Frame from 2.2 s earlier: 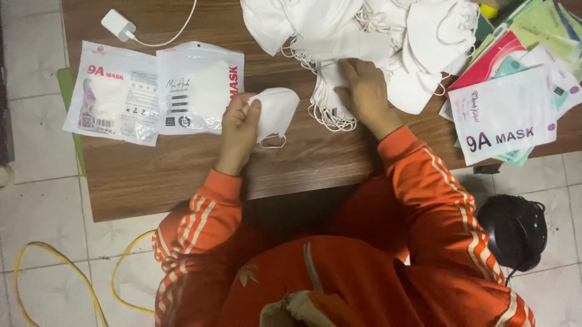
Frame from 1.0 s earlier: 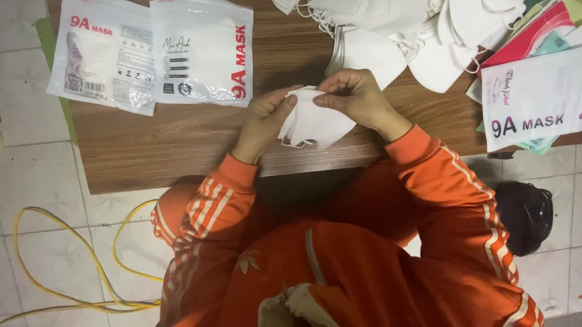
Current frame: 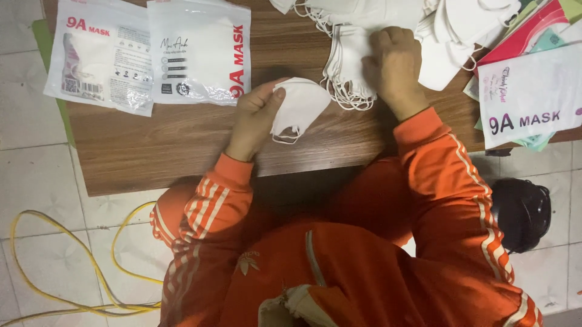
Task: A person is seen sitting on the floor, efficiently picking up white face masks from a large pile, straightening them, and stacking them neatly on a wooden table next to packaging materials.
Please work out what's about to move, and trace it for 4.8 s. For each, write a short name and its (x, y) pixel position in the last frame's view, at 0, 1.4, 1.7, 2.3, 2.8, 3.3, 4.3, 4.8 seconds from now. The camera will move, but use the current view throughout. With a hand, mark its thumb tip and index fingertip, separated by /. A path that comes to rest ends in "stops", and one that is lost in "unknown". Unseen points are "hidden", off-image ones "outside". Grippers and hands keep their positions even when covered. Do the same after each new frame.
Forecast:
white face mask: (353, 59) (305, 107) (304, 105) (294, 100) hidden hidden hidden hidden
white face mask: hidden (363, 54) (363, 54) (351, 72) (314, 110) (302, 104) (296, 100) hidden
white face mask: hidden hidden hidden hidden (367, 50) (367, 50) (350, 72) (316, 105)
left hand: (282, 94)/(287, 80) (287, 97)/(290, 81) (282, 93)/(286, 78) (276, 88)/(278, 72) (285, 89)/(287, 77) (284, 92)/(286, 76) (279, 85)/(279, 69) (284, 88)/(285, 72)
right hand: (374, 58)/(372, 39) (327, 76)/(329, 73) (370, 60)/(373, 27) (363, 53)/(368, 46) (316, 89)/(319, 81) (324, 78)/(322, 75) (359, 53)/(365, 46) (321, 84)/(322, 78)

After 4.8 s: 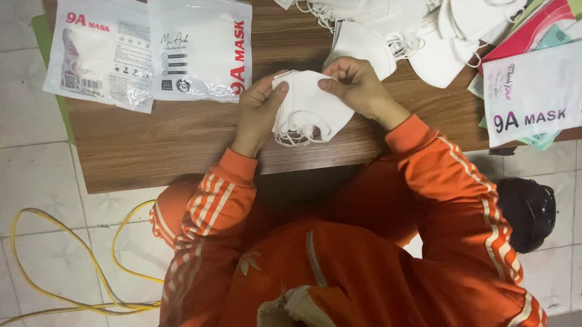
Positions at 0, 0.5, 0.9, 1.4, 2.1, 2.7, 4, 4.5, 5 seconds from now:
stack of white face masks: (296, 105) (304, 105) (303, 104) (301, 103) (292, 109) (303, 104) (303, 108) (305, 104) (310, 106)
white face mask: (316, 105) (307, 105) (304, 103) (303, 102) hidden hidden hidden hidden hidden
white face mask: (364, 47) (364, 47) (364, 47) (352, 50) (318, 100) (306, 103) hidden hidden hidden
left hand: (284, 89)/(285, 73) (286, 91)/(287, 76) (286, 91)/(287, 74) (285, 90)/(285, 73) (281, 88)/(282, 75) (285, 91)/(284, 75) (289, 92)/(290, 78) (286, 88)/(279, 56) (294, 99)/(301, 71)
right hand: (321, 84)/(322, 79) (324, 77)/(325, 74) (367, 58)/(368, 37) (378, 56)/(374, 36) (326, 89)/(329, 85) (348, 53)/(351, 36) (316, 89)/(317, 82) (312, 100)/(313, 76) (315, 98)/(318, 80)

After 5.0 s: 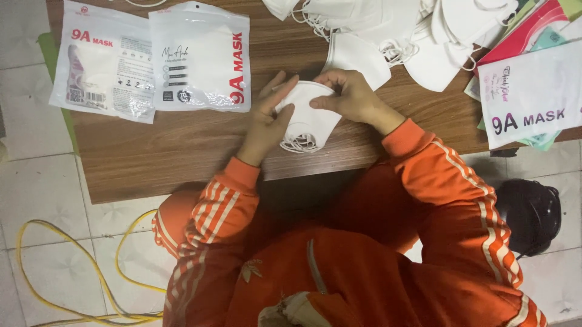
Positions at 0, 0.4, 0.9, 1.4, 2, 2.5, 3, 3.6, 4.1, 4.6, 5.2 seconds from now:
stack of white face masks: (307, 113) (307, 114) (299, 106) (300, 107) (301, 106) (293, 112) (304, 107) (304, 109) (303, 110) (290, 106) (297, 117)
white face mask: (358, 58) (358, 58) (358, 58) (358, 58) (346, 61) (319, 108) (305, 108) (303, 110) (302, 111) hidden hidden
white face mask: hidden hidden hidden hidden hidden hidden hidden (346, 67) (346, 67) (342, 92) (318, 112)
left hand: (291, 106)/(297, 79) (289, 107)/(302, 109) (277, 106)/(292, 101) (281, 101)/(290, 91) (284, 100)/(289, 87) (272, 84)/(288, 87) (282, 93)/(286, 89) (279, 95)/(286, 90) (282, 96)/(287, 97) (275, 91)/(280, 94) (284, 95)/(295, 104)
right hand: (312, 105)/(314, 87) (311, 106)/(314, 88) (371, 63)/(372, 38) (371, 61)/(371, 51) (368, 58)/(373, 47) (330, 95)/(328, 82) (339, 70)/(340, 67) (367, 64)/(366, 43) (365, 57)/(370, 49) (363, 70)/(366, 55) (327, 96)/(328, 84)

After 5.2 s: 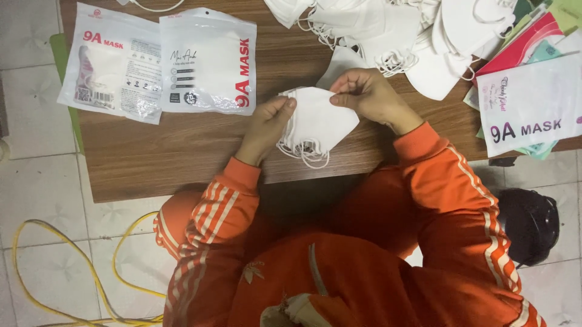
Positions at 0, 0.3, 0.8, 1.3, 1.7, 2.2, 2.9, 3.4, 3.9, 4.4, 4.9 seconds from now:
stack of white face masks: (302, 122) (303, 123) (298, 118) (311, 115) (310, 116) (296, 117) (317, 112) (335, 99) (396, 59) stops
white face mask: (322, 118) (321, 121) (332, 111) (313, 114) (311, 114) hidden hidden hidden hidden hidden hidden
white face mask: (342, 64) (342, 64) (342, 64) (342, 64) (347, 75) (334, 94) (301, 97) (273, 84) (293, 99) (290, 96) (299, 109)
white face mask: hidden hidden hidden hidden hidden hidden hidden hidden (364, 51) (367, 54) (319, 110)
left hand: (290, 100)/(300, 109) (293, 101)/(302, 113) (286, 100)/(296, 103) (288, 101)/(292, 95) (287, 107)/(288, 87) (288, 103)/(296, 91) (276, 83)/(276, 76) (241, 74)/(250, 71) (265, 85)/(277, 86) (274, 89)/(276, 81) (287, 90)/(296, 88)
right hand: (331, 103)/(333, 91) (329, 105)/(330, 95) (340, 87)/(340, 83) (338, 82)/(339, 80) (366, 85)/(368, 57) (351, 82)/(349, 73) (330, 89)/(334, 73) (332, 100)/(346, 80) (375, 65)/(383, 22) (381, 46)/(386, 44) (321, 97)/(323, 90)

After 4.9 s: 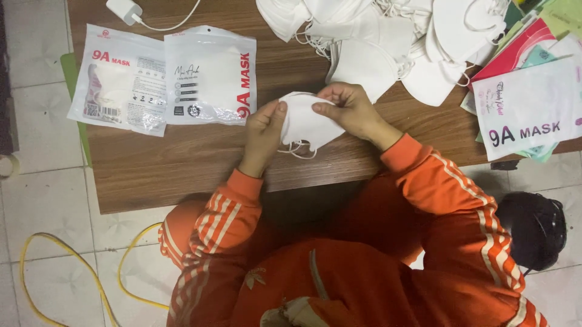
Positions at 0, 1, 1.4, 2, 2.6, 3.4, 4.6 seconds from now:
white face mask: (291, 120) (300, 126) (300, 126) (303, 118) (298, 116) (295, 121) (301, 115)
white face mask: (314, 121) (311, 127) (311, 127) (307, 118) (301, 115) hidden hidden
white face mask: hidden hidden hidden (366, 63) (351, 67) (314, 119) (304, 114)
white face mask: hidden hidden hidden hidden hidden (365, 63) (353, 68)
right hand: (315, 109)/(316, 102) (309, 111)/(311, 106) (309, 111)/(312, 104) (323, 92)/(324, 84) (366, 71)/(371, 42) (319, 104)/(323, 97) (369, 73)/(369, 50)

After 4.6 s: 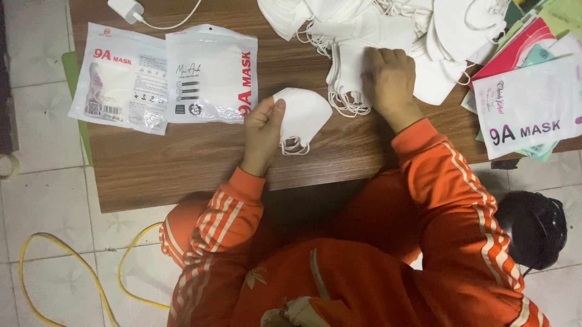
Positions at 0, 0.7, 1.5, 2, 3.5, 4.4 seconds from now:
white face mask: (301, 114) (287, 112) (304, 116) (302, 115) stops
white face mask: (353, 67) (323, 117) (307, 116) (305, 115) hidden hidden
white face mask: hidden (361, 55) (361, 55) (353, 63) (302, 110) (301, 111)
left hand: (281, 104)/(285, 96) (276, 100)/(283, 95) (282, 102)/(288, 97) (281, 104)/(284, 94) (267, 96)/(280, 94) (279, 103)/(282, 93)
right hand: (369, 72)/(369, 48) (326, 102)/(329, 97) (333, 83)/(341, 73) (369, 77)/(373, 53) (315, 110)/(309, 88) (371, 73)/(372, 40)

